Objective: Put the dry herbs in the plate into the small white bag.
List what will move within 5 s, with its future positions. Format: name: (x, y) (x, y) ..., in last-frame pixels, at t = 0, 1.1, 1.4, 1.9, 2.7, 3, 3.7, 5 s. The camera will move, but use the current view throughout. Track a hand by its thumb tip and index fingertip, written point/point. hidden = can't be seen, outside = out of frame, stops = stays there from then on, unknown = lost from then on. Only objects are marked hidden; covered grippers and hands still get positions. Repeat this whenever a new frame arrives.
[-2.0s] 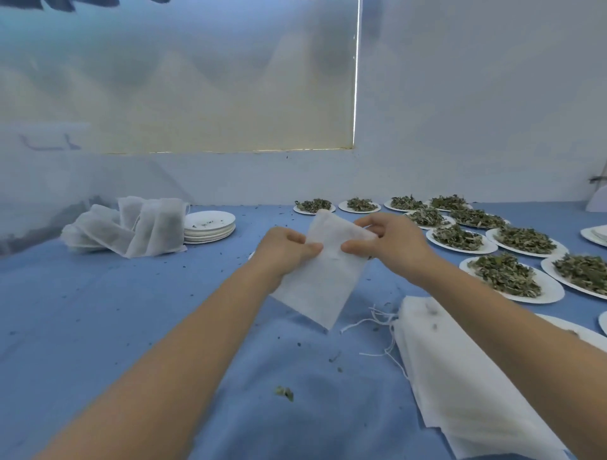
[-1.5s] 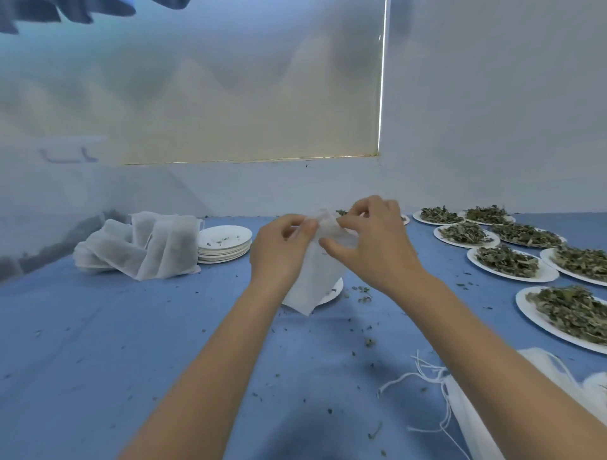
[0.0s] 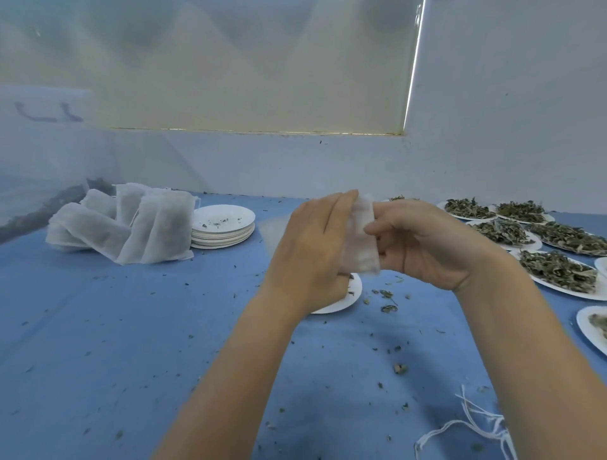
small white drawstring bag: (349, 242) (273, 269) (272, 263) (269, 264) (275, 262) (274, 265) (277, 264) (283, 261)
left hand: (333, 263)/(344, 201) (269, 273)/(271, 245) (273, 273)/(272, 241) (272, 274)/(271, 238) (286, 268)/(273, 237) (283, 271)/(272, 240) (286, 272)/(277, 241) (300, 267)/(286, 237)
right hand: (359, 232)/(336, 234) (302, 267)/(311, 249) (295, 268)/(310, 266) (312, 237)/(311, 238) (299, 246)/(291, 241) (302, 281)/(304, 261) (295, 259)/(285, 247) (289, 250)/(292, 244)

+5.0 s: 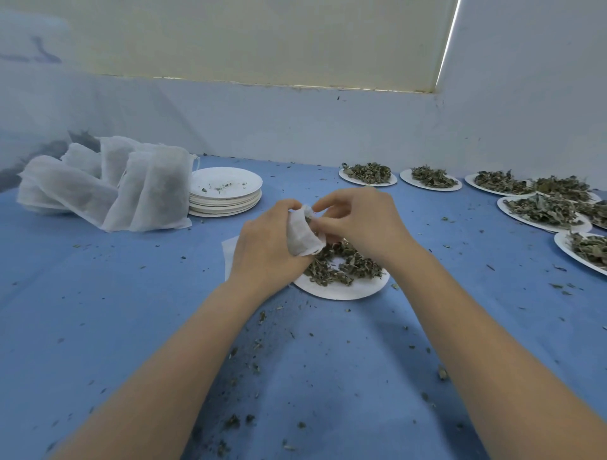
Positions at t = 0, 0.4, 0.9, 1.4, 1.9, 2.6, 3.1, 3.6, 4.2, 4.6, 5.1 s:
small white drawstring bag: (299, 235) (295, 236) (294, 238) (298, 238) (299, 234) (301, 235) (273, 225) (287, 237) (293, 224) (295, 233) (285, 229)
pile of dried herbs: (340, 263) (337, 258) (334, 247) (330, 263) (329, 266) (329, 266) (315, 256) (327, 249) (325, 253) (328, 258) (323, 254)
left hand: (319, 243)/(303, 206) (303, 247)/(294, 212) (305, 250)/(297, 216) (314, 245)/(300, 218) (316, 238)/(302, 211) (313, 252)/(302, 207) (271, 247)/(267, 215) (286, 257)/(282, 220) (305, 242)/(286, 213) (307, 252)/(300, 216) (296, 247)/(280, 214)
right hand: (308, 222)/(311, 215) (343, 271)/(351, 245) (333, 221)/(329, 215) (310, 243)/(297, 220) (300, 218)/(301, 203) (315, 238)/(292, 232) (308, 270)/(312, 252) (331, 212)/(329, 208) (312, 210)/(312, 203) (308, 225)/(291, 232) (345, 248)/(324, 233)

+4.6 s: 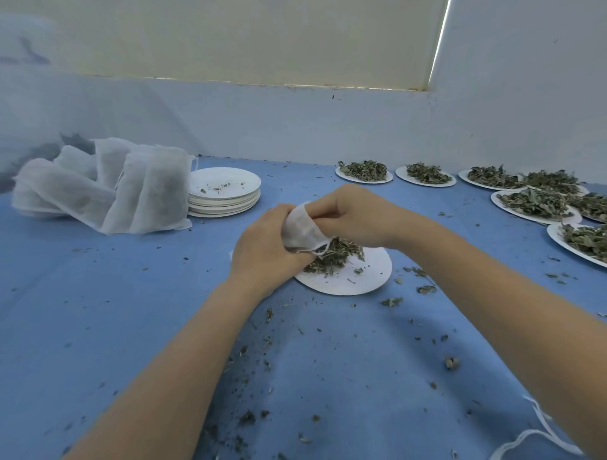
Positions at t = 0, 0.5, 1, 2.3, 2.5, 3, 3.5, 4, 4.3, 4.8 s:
small white drawstring bag: (299, 230) (287, 227) (288, 229) (304, 235) (307, 235) (302, 225) (277, 224) (281, 231) (290, 235) (302, 234)
pile of dried herbs: (332, 255) (325, 251) (325, 253) (329, 261) (327, 262) (327, 262) (312, 253) (328, 251) (333, 239) (337, 267)
left hand: (311, 249)/(303, 214) (300, 245)/(283, 212) (298, 248)/(284, 216) (319, 247)/(307, 215) (316, 243)/(307, 219) (313, 244)/(302, 196) (281, 241)/(272, 211) (288, 247)/(281, 213) (295, 254)/(291, 217) (309, 252)/(297, 220)
right hand: (312, 223)/(295, 230) (347, 245)/(325, 230) (342, 253)/(329, 234) (322, 226)/(298, 225) (318, 224)/(299, 233) (318, 224)/(294, 215) (293, 269)/(297, 244) (324, 232)/(315, 225) (324, 214)/(320, 205) (316, 235)/(291, 230)

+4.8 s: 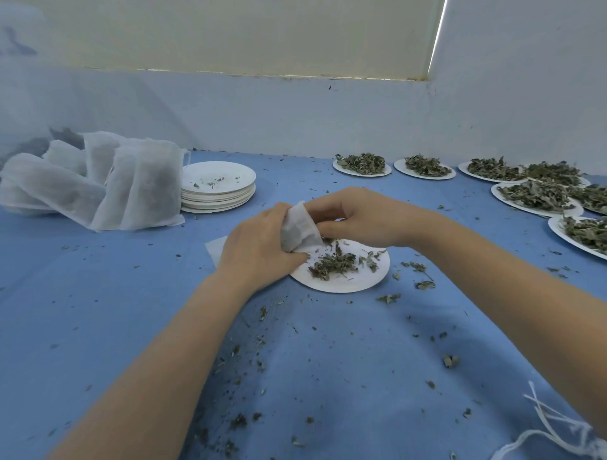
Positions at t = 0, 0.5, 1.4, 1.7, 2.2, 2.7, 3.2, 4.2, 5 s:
small white drawstring bag: (297, 230) (296, 227) (280, 223) (280, 226) (293, 230) (282, 216) (288, 216) (276, 217) (279, 221)
pile of dried herbs: (333, 263) (333, 263) (325, 256) (322, 248) (327, 237) (318, 242) (318, 242) (329, 250) (340, 267)
left hand: (304, 248)/(292, 214) (308, 244)/(298, 210) (289, 239)/(278, 220) (289, 243)/(280, 217) (302, 247)/(290, 220) (306, 231)/(286, 206) (307, 230)/(293, 203) (287, 232)/(266, 221) (288, 235)/(273, 216)
right hand: (311, 230)/(285, 225) (307, 226)/(295, 234) (310, 256)/(328, 241) (316, 259)/(316, 257) (298, 216)/(290, 215) (295, 210)/(272, 203) (287, 218)/(292, 234) (303, 259)/(296, 247) (321, 253)/(319, 242)

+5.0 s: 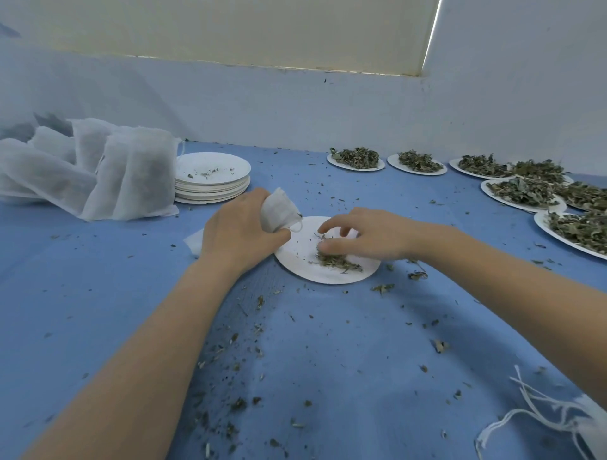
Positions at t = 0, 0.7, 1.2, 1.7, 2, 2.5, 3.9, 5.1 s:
small white drawstring bag: (276, 212) (281, 218) (281, 208) (277, 206) (285, 212) (279, 204) (293, 205) (146, 160)
white paper plate: (327, 250) (327, 250) (327, 250) (327, 250) (327, 250) (327, 250) (327, 250) (211, 154)
pile of dried herbs: (335, 258) (348, 220) (291, 195) hidden hidden hidden hidden hidden
left hand: (285, 226)/(269, 207) (289, 235)/(279, 205) (310, 221)/(285, 198) (307, 220)/(286, 192) (311, 223)/(298, 190) (305, 218)/(286, 179) (297, 232)/(282, 203) (173, 174)/(124, 143)
right hand: (317, 244)/(315, 234) (326, 208)/(320, 205) (280, 196)/(266, 196) (284, 202)/(277, 196) (285, 215)/(283, 227) (293, 190)/(282, 189) (309, 181)/(296, 177) (237, 181)/(214, 165)

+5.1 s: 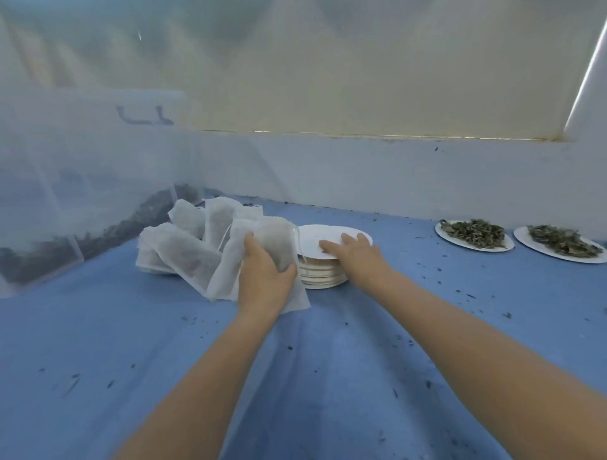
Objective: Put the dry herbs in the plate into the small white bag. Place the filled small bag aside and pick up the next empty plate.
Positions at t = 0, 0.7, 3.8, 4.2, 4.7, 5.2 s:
small white drawstring bag: (275, 256) (253, 237) (262, 274) stops
white paper plate: (327, 240) (307, 242) (329, 264) stops
white paper plate with dried herbs: (473, 235) (473, 235) (532, 419) outside stops
left hand: (289, 260)/(250, 229) (280, 261)/(252, 233) (500, 440)/(466, 403) outside unknown
right hand: (346, 263)/(322, 243) (296, 264)/(311, 226) outside outside unknown

